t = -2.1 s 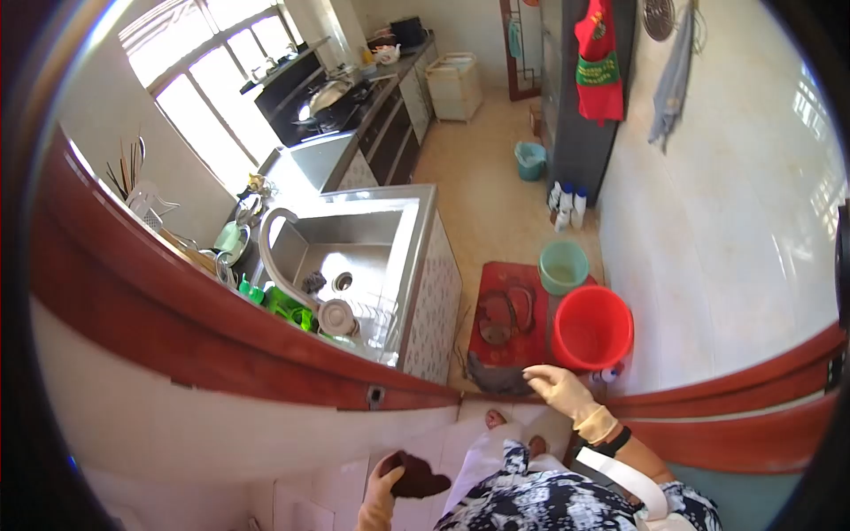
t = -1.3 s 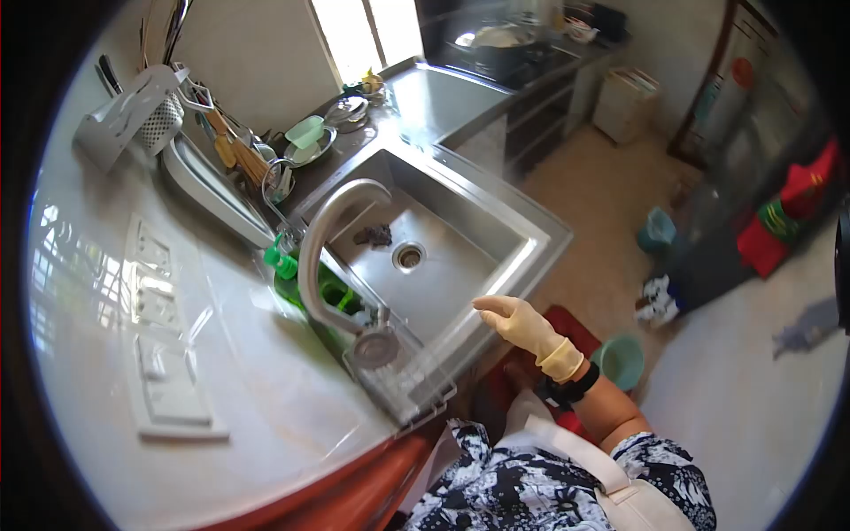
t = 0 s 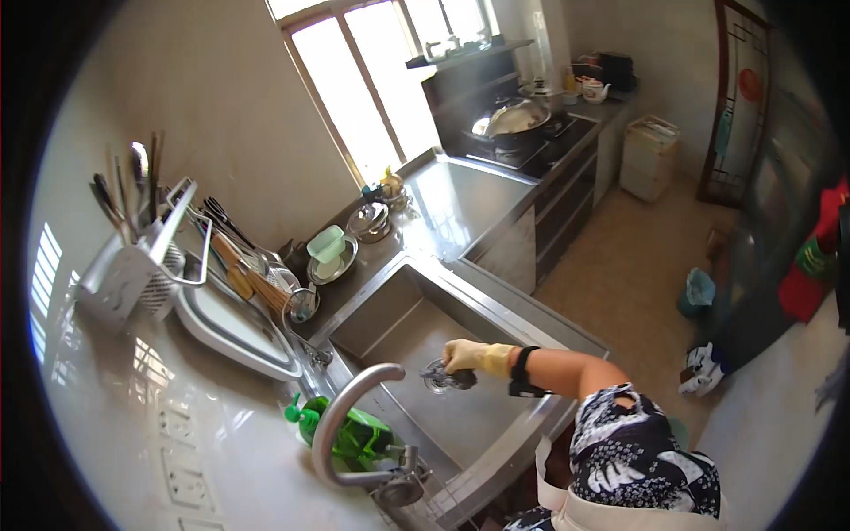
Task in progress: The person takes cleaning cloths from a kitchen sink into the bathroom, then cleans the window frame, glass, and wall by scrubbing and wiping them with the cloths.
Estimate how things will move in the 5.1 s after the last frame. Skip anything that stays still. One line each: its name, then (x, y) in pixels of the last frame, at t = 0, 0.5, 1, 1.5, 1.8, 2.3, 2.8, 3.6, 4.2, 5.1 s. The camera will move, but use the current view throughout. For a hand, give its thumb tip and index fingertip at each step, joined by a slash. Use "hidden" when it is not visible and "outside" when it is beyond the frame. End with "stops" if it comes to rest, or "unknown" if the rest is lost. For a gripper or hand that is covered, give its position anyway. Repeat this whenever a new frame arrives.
brown cloth: hidden outside outside outside outside (94, 438) (78, 366) (70, 345) (71, 354) (78, 387)
gray patterned scrubbing cloth: (452, 376) (529, 429) hidden hidden hidden (144, 375) (98, 308) (85, 306) (83, 302) (80, 297)
left hand: (415, 521)/(420, 517) outside outside outside outside (88, 433)/(92, 430) (72, 362)/(71, 357) (67, 338)/(64, 331) (68, 346)/(65, 341) (74, 380)/(72, 375)
right hand: (445, 370)/(442, 360) (499, 478)/(484, 463) (505, 508)/(496, 506) (367, 524)/(372, 526) (298, 505)/(303, 509) (111, 372)/(112, 372) (78, 324)/(75, 320) (71, 311)/(68, 313) unknown

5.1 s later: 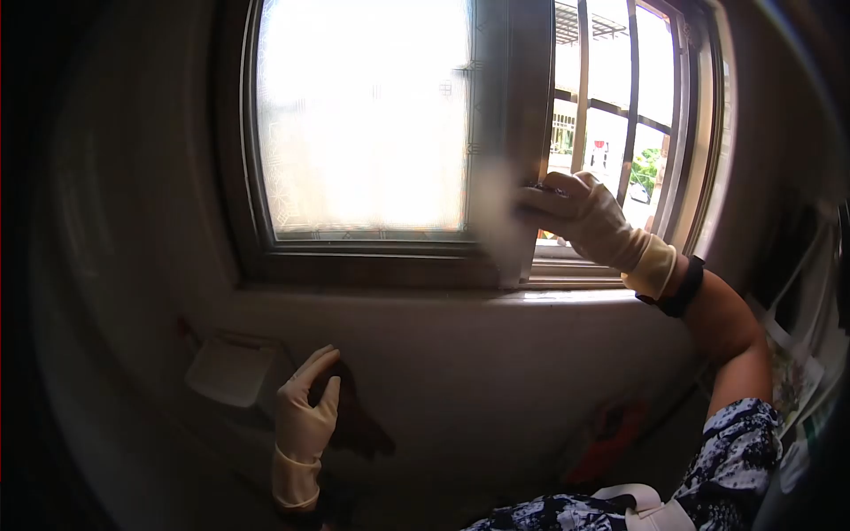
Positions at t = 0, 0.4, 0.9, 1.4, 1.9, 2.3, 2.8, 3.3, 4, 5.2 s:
brown cloth: (353, 417) (340, 456) (334, 426) (350, 421) outside outside outside outside (335, 417) (331, 416)
gray patterned scrubbing cloth: (531, 202) (484, 285) (457, 254) (410, 236) (467, 251) (417, 271) (267, 273) (265, 259) (263, 232) hidden
left hand: (335, 377)/(335, 352) (317, 418)/(314, 394) (327, 389)/(326, 368) (344, 399)/(346, 381) (334, 515)/(332, 503) outside outside outside (292, 331)/(252, 290) (291, 343)/(253, 283)
right hand: (551, 224)/(515, 211) (515, 302)/(491, 290) (481, 259)/(446, 245) (436, 249)/(426, 226) (518, 262)/(477, 256) (454, 292)/(416, 274) (299, 281)/(283, 275) (342, 299)/(311, 282) (284, 225)/(260, 216) outside

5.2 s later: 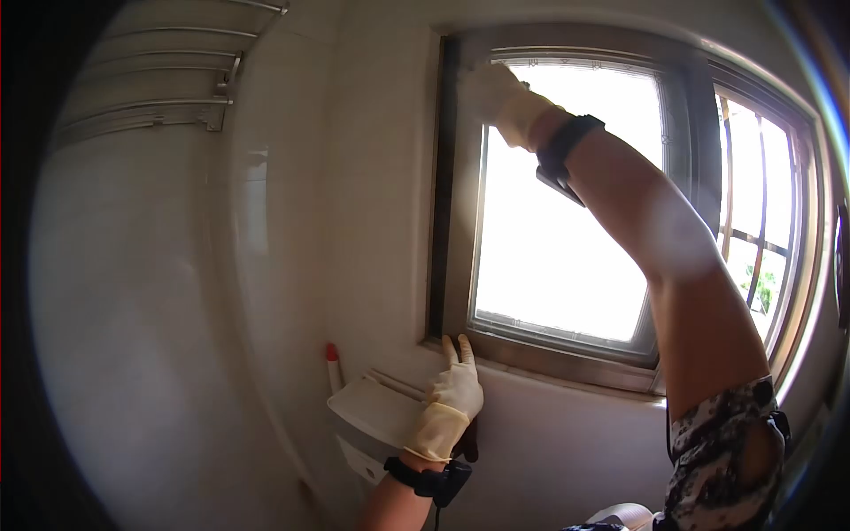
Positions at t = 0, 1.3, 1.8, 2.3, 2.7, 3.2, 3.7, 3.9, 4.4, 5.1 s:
brown cloth: (467, 438) (470, 447) hidden hidden hidden hidden hidden hidden (456, 482) (439, 516)
left hand: (467, 382)/(456, 335) (469, 383)/(461, 338) (463, 387)/(464, 341) (464, 382)/(459, 338) (464, 384)/(458, 341) (463, 384)/(458, 344) (461, 384)/(458, 347) (461, 382)/(461, 349) (441, 427)/(441, 399) (424, 460)/(425, 431)
right hand: (516, 122)/(481, 100) (499, 72)/(480, 63) (665, 60)/(657, 47) (571, 64)/(541, 38) (632, 63)/(624, 45) (556, 37)/(552, 28) (471, 85)/(462, 76) (471, 232)/(463, 217) (480, 338)/(471, 317) (471, 337)/(463, 319)

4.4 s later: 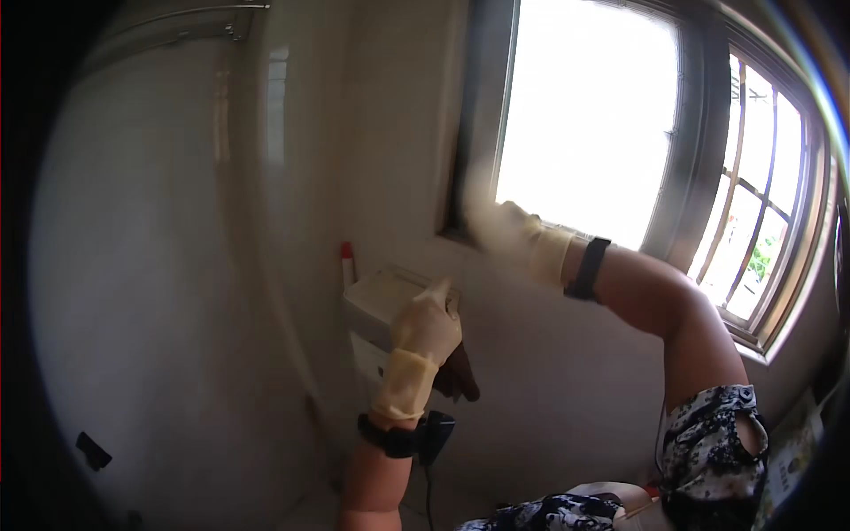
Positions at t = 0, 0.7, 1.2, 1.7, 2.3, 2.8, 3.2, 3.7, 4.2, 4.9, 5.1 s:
brown cloth: (457, 369) (438, 405) (466, 296) (461, 294) (466, 299) stops
gray patterned scrubbing cloth: hidden hidden hidden (481, 236) (593, 261) (575, 240) (598, 258) (590, 257) (583, 256) (611, 264) (588, 255)
left hand: (446, 307)/(448, 279) (427, 342)/(430, 311) (460, 229)/(476, 194) (451, 236)/(472, 192) (454, 243)/(475, 198) (462, 244)/(479, 198) stops
right hand: (489, 226)/(481, 207) (478, 231)/(472, 214) (533, 259)/(510, 225) (500, 250)/(484, 231) (607, 285)/(586, 255) (581, 267)/(572, 240) (619, 272)/(597, 241) (593, 272)/(578, 244) (599, 272)/(587, 246) (630, 277)/(611, 246) (611, 269)/(597, 245)

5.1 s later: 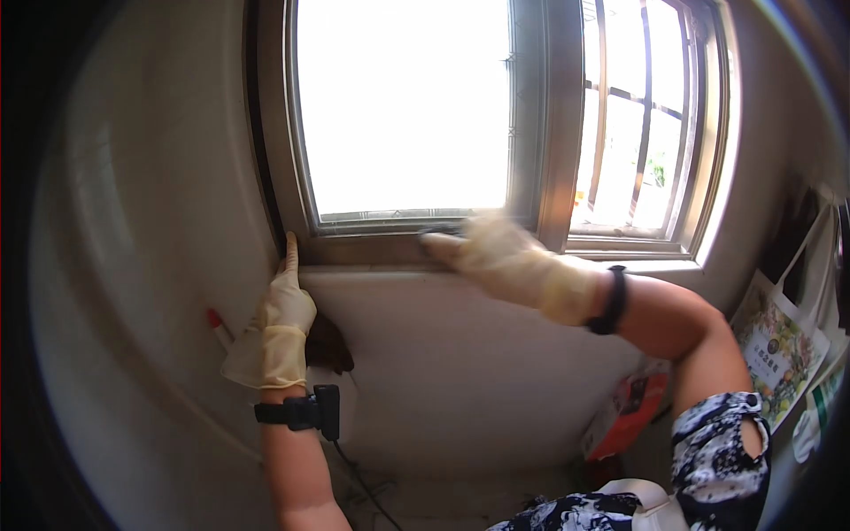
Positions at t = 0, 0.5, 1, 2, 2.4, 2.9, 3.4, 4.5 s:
gray patterned scrubbing cloth: (438, 243) (555, 250) (501, 253) (516, 254) (488, 241) (543, 231) (436, 258) hidden
right hand: (473, 248)/(445, 227) (575, 264)/(546, 239) (523, 271)/(495, 242) (530, 261)/(514, 255) (498, 245)/(493, 233) (550, 237)/(543, 230) (449, 269)/(435, 257) (276, 99)/(274, 95)

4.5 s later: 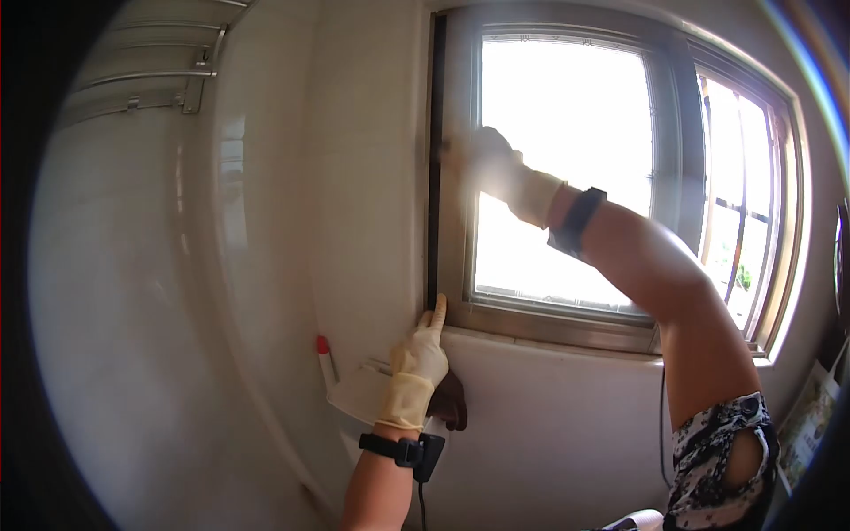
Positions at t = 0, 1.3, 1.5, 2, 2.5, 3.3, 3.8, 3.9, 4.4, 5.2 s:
brown cloth: (449, 400) (454, 400) (454, 400) (459, 399) (450, 399) (434, 397) (514, 428) (576, 440) (667, 420) (658, 427)
gray patterned scrubbing cloth: hidden hidden hidden (709, 102) (701, 195) (650, 338) (745, 445) (742, 463) (719, 448) (685, 467)
left hand: (426, 343)/(441, 290) (428, 344)/(442, 295) (430, 346)/(440, 300) (440, 343)/(448, 296) (427, 340)/(443, 291) (409, 343)/(426, 298) (498, 376)/(517, 327) (566, 384)/(585, 346) (670, 384)/(671, 354) (661, 382)/(671, 356)
right hand: (451, 162)/(446, 157) (515, 33)/(501, 22) (586, 10)/(582, 6) (695, 65)/(679, 47) (691, 300)/(687, 283) (645, 357)/(647, 350) (751, 434)/(755, 418) (750, 450)/(754, 438) (721, 444)/(733, 435) (690, 464)/(701, 457)

